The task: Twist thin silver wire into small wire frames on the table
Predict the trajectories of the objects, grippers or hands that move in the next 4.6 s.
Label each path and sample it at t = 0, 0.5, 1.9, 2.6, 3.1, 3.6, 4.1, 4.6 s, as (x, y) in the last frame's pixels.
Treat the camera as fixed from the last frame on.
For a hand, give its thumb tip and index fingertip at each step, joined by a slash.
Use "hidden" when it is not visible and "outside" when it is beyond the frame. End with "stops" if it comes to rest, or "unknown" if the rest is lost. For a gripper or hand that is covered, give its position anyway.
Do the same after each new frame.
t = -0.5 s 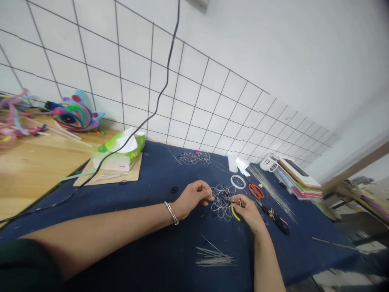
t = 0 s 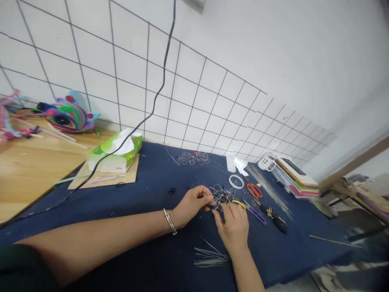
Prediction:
looped silver wire frame: (221, 197) (222, 198) (223, 197) (221, 200) (221, 200) (213, 201) (202, 204) (205, 189)
yellow-handled pliers: (238, 203) (238, 203) (238, 203) (238, 203) (238, 203) (238, 203) (231, 204) (229, 193)
left hand: (214, 196)/(211, 198) (214, 198)/(212, 197) (212, 195)/(213, 197) (212, 198)/(213, 202) (212, 194)/(211, 199) (210, 192)/(210, 195) (205, 183)/(205, 188) (211, 171)/(211, 177)
right hand: (219, 212)/(220, 207) (224, 212)/(221, 209) (229, 213)/(222, 207) (226, 213)/(221, 209) (228, 213)/(225, 208) (226, 217)/(223, 206) (230, 214)/(234, 200) (234, 205)/(234, 201)

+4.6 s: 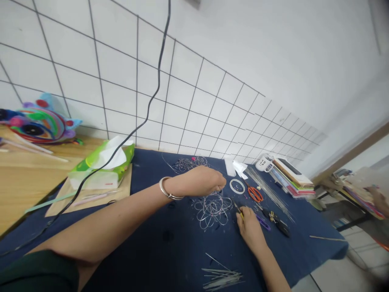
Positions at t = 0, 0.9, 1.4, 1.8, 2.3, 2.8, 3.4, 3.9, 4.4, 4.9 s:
looped silver wire frame: (213, 208) (212, 217) (209, 217) (209, 220) (210, 221) (209, 223) (211, 225) (222, 219) stops
yellow-handled pliers: (239, 211) (239, 217) (237, 218) (238, 221) (238, 222) (239, 224) (241, 227) stops
left hand: (218, 186)/(218, 193) (217, 192)/(220, 197) (218, 194)/(220, 201) (222, 199)/(222, 207) (223, 202)/(221, 210) (224, 202)/(222, 211) (228, 206)/(224, 216) (225, 203)/(219, 208) (218, 196)/(221, 208) (218, 198)/(222, 216)
right hand: (239, 215)/(239, 211) (237, 222)/(239, 211) (236, 223)/(236, 213) (237, 225)/(237, 218) (236, 226)/(237, 224) (236, 228)/(237, 225) (238, 230)/(239, 231) (239, 227)/(243, 227) (241, 232)/(242, 224) (240, 233)/(241, 225)

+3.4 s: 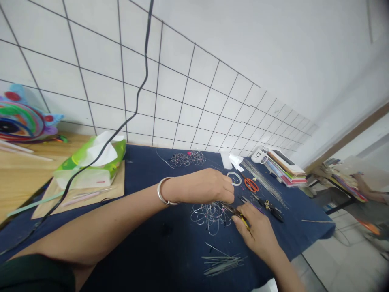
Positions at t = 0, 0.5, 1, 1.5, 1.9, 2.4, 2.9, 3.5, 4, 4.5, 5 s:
looped silver wire frame: (210, 214) (221, 208) (218, 206) (220, 208) (220, 209) (220, 210) (219, 197) (226, 191) (225, 191) (226, 190) (229, 189)
yellow-handled pliers: (239, 215) (240, 213) (241, 214) (239, 215) (239, 216) (238, 217) (249, 209) (257, 215) stops
left hand: (226, 195)/(222, 205) (223, 193)/(217, 198) (216, 187)/(219, 198) (216, 189)/(221, 206) (216, 191)/(224, 210) (217, 194)/(222, 210) (221, 184)/(221, 189) (220, 176)/(219, 176) (222, 177)/(221, 178) (221, 175)/(220, 175) (224, 178)/(223, 178)
right hand: (237, 218)/(237, 219) (237, 216)/(241, 215) (239, 219)/(240, 212) (238, 220)/(239, 214) (238, 222)/(239, 217) (238, 220)/(239, 218) (249, 214)/(249, 208) (236, 197)/(236, 187) (232, 192)/(230, 185) (236, 188)/(234, 189) (236, 189)/(232, 185)

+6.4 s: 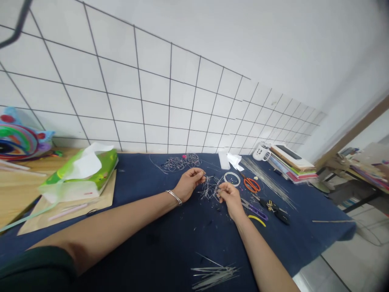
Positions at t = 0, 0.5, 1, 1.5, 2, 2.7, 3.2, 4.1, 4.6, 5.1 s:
looped silver wire frame: (210, 188) (215, 188) (215, 195) (221, 195) (214, 199) (220, 196) (227, 191) (253, 160) (245, 168) (242, 165)
left hand: (203, 175)/(203, 174) (208, 187)/(211, 179) (212, 197)/(211, 192) (212, 198)/(216, 186) (215, 203)/(217, 193) (210, 197)/(208, 195) (213, 195)/(209, 193) (240, 171)/(238, 167) (239, 169)/(240, 161) (234, 164)/(233, 163)
right hand: (218, 192)/(220, 189) (223, 193)/(225, 190) (223, 192)/(221, 193) (228, 193)/(226, 195) (218, 200)/(218, 201) (231, 193)/(230, 194) (242, 193)/(239, 192) (271, 162)/(269, 161) (257, 162)/(255, 160) (256, 159)/(254, 158)

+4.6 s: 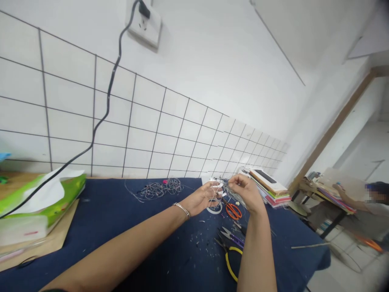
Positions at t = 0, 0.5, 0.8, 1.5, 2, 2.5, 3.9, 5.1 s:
looped silver wire frame: (222, 191) (221, 188) (213, 186) (209, 189) (213, 191) (215, 199) (211, 199) (212, 205)
left hand: (217, 193)/(219, 184) (214, 187)/(213, 186) (203, 177)/(204, 175) (207, 180)/(210, 178) (210, 179)/(210, 177) (212, 197)/(215, 186) (213, 193)/(212, 189) (215, 207)/(217, 198)
right hand: (232, 185)/(231, 183) (232, 183)/(231, 181) (226, 188)/(226, 186) (211, 201)/(211, 192) (221, 200)/(219, 196) (224, 200)/(224, 200) (219, 200)/(219, 194) (211, 205)/(214, 202)

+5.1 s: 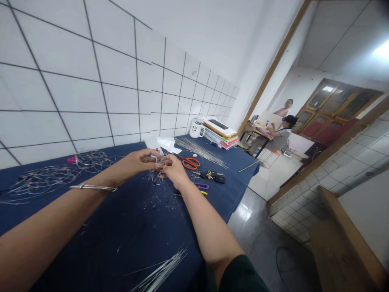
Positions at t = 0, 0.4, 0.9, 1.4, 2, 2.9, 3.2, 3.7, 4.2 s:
looped silver wire frame: (158, 165) (156, 163) (156, 163) (153, 164) (150, 164) (146, 156) (146, 161) (104, 186) (66, 176)
left hand: (160, 166)/(163, 156) (153, 160)/(156, 152) (147, 157)/(148, 152) (147, 160)/(147, 156) (142, 161)/(144, 156) (137, 155)/(139, 149) (134, 159)/(139, 151) (98, 178)/(106, 166) (70, 168)/(76, 158)
right hand: (156, 166)/(160, 161) (163, 163)/(163, 159) (167, 159)/(168, 157) (163, 164)/(164, 161) (163, 165)/(163, 161) (163, 159)/(164, 155) (164, 162)/(164, 159) (167, 162)/(166, 161) (161, 168)/(162, 166)

